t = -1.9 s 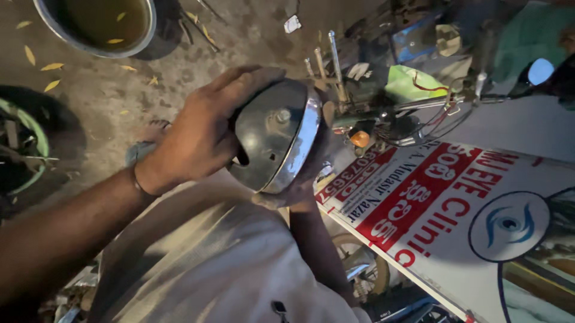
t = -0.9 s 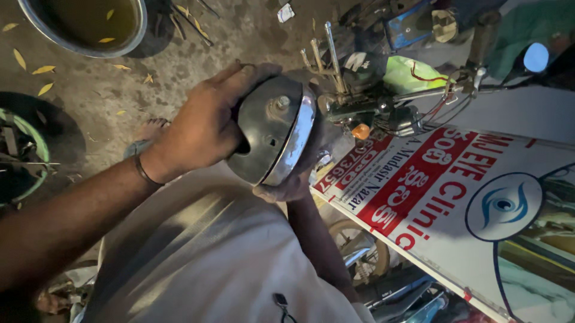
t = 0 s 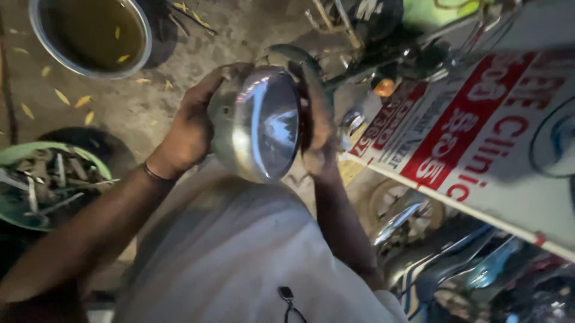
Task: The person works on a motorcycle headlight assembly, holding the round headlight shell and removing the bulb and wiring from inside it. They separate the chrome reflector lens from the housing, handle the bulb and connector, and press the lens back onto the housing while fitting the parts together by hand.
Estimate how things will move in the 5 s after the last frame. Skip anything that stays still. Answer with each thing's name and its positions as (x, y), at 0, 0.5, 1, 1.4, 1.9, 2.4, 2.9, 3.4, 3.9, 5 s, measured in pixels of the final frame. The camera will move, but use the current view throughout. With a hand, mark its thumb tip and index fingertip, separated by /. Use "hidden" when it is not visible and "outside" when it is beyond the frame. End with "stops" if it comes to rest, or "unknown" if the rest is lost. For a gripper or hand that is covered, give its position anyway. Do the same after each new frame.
black headlight housing shell: (225, 117) (224, 126) (234, 121) (250, 111) (235, 107) (241, 141) (219, 160) (217, 177) (242, 170) (271, 192)
chrome-rimmed headlight reflector lens: (267, 124) (267, 130) (272, 102) (265, 78) (270, 87) (241, 109) (216, 117) (210, 140) (247, 146) (285, 164)
left hand: (224, 109)/(247, 70) (228, 133)/(246, 93) (264, 82)/(264, 71) (226, 32)/(254, 67) (218, 57)/(252, 79) (215, 91)/(242, 109) (191, 88)/(211, 105) (189, 111)/(197, 121) (219, 123)/(231, 130) (254, 187)/(248, 179)
right hand: (312, 153)/(305, 75) (298, 138)/(284, 108) (282, 131)/(312, 104) (263, 129)/(312, 66) (256, 127)/(306, 67) (248, 151)/(287, 96) (232, 160)/(260, 124) (231, 180)/(250, 139) (246, 185)/(278, 140) (280, 221)/(295, 172)

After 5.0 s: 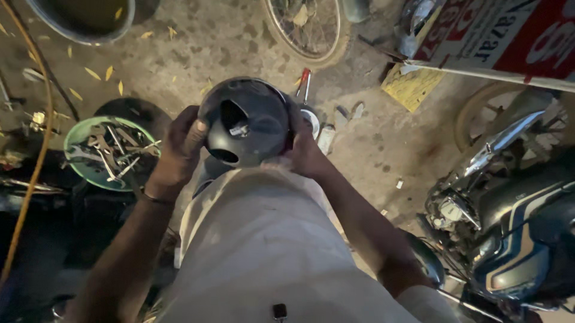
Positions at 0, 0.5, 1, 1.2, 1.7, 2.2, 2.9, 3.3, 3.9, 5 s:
black headlight housing shell: (244, 126) (188, 184) (160, 230) (160, 237) (154, 244) (178, 215) (264, 196) (319, 170) (336, 179) (320, 143)
chrome-rimmed headlight reflector lens: (256, 83) (234, 162) (206, 210) (201, 209) (189, 207) (222, 193) (314, 171) (351, 162) (361, 176) (338, 140)
left hand: (209, 122)/(215, 114) (141, 220)/(149, 142) (68, 238)/(149, 173) (74, 226)/(150, 189) (89, 218)/(133, 184) (142, 177)/(169, 169) (250, 196)/(259, 154) (297, 166)/(315, 138) (332, 159)/(342, 160) (317, 129)/(330, 128)
right hand: (264, 162)/(281, 93) (229, 220)/(237, 139) (224, 253)/(203, 175) (224, 248)/(203, 170) (199, 241)/(180, 179) (197, 219)/(202, 170) (291, 188)/(296, 161) (347, 169)/(341, 142) (365, 60)/(369, 41) (286, 65)/(288, 54)

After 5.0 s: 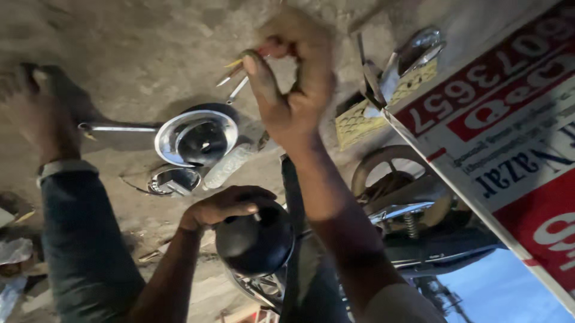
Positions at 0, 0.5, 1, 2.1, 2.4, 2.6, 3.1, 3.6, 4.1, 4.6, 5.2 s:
black headlight housing shell: (253, 237) (239, 227) (236, 219) hidden hidden hidden hidden hidden hidden hidden hidden
chrome-rimmed headlight reflector lens: (291, 247) (279, 225) (281, 220) hidden hidden hidden hidden hidden hidden hidden hidden
left hand: (257, 210)/(273, 200) (223, 201)/(245, 182) (211, 198)/(244, 176) unknown

